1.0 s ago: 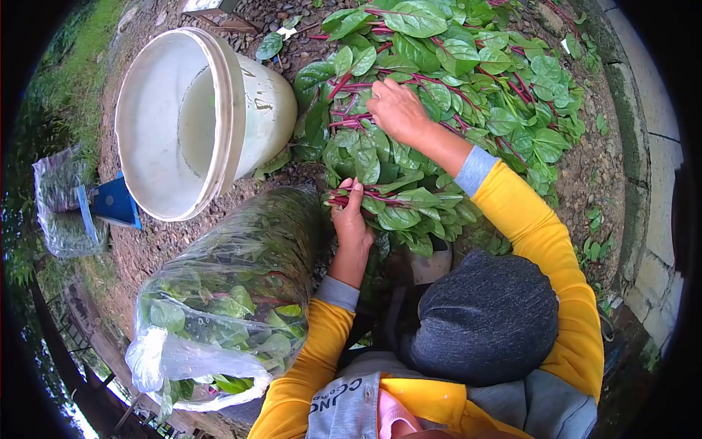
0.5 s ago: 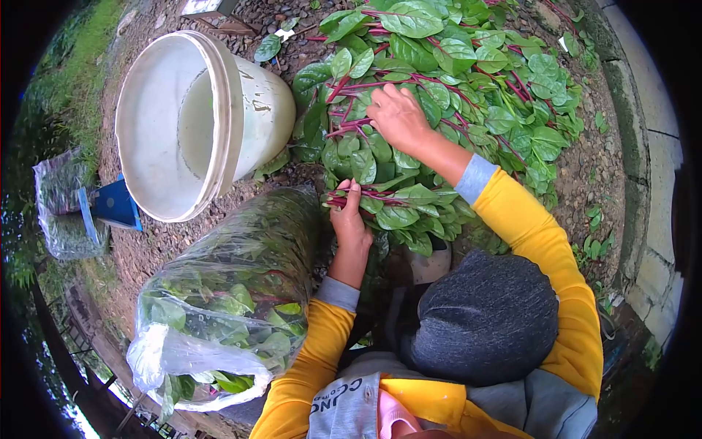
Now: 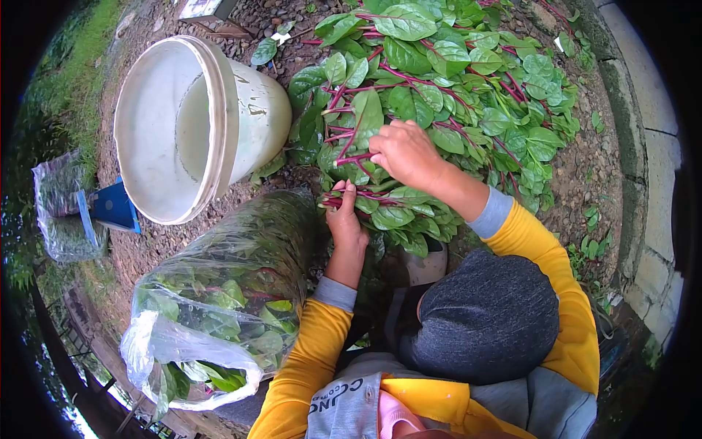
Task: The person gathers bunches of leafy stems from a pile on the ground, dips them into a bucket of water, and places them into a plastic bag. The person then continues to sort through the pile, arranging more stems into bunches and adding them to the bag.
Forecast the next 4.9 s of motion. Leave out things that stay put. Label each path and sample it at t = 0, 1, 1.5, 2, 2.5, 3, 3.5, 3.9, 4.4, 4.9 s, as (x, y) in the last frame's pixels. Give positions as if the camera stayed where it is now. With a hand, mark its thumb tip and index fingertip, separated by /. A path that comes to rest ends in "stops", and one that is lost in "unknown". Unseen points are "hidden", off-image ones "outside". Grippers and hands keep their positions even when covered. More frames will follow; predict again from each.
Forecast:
bunch of red-stemmed leafy greens: (397, 211) (396, 203) (392, 207) (397, 203) (393, 203) (392, 211) (397, 204) (397, 204) (397, 204) (392, 196)
left hand: (350, 184)/(344, 179) (352, 183)/(349, 176) (340, 180)/(343, 172) (356, 179)/(351, 178) (350, 179)/(347, 174) (344, 184)/(341, 179) (354, 183)/(348, 175) (356, 181)/(350, 173) (354, 175)/(349, 167) (348, 175)/(355, 168)
right hand: (376, 158)/(380, 152) (357, 117)/(356, 109) (371, 184)/(373, 176) (351, 89)/(347, 88) (359, 124)/(361, 115) (393, 191)/(395, 182) (391, 145)/(393, 136) (407, 87)/(413, 81) (381, 169)/(378, 161) (382, 213)/(381, 164)

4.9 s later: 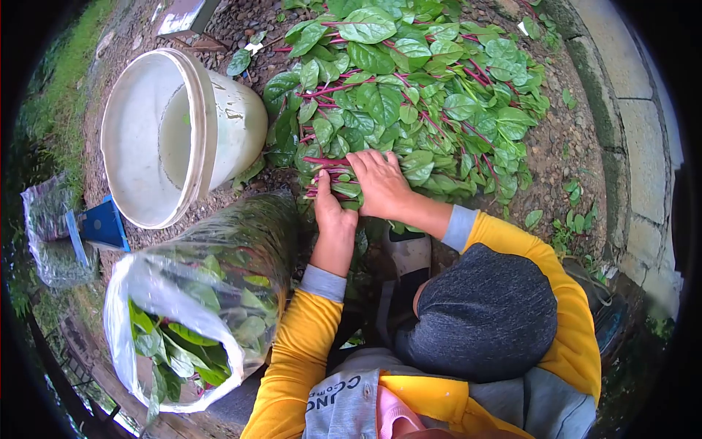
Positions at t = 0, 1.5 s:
bunch of red-stemmed leafy greens: (367, 187) (565, 313)
left hand: (324, 170)/(330, 164) (285, 220)/(288, 202)
right hand: (359, 203)/(354, 156) (569, 290)/(574, 285)

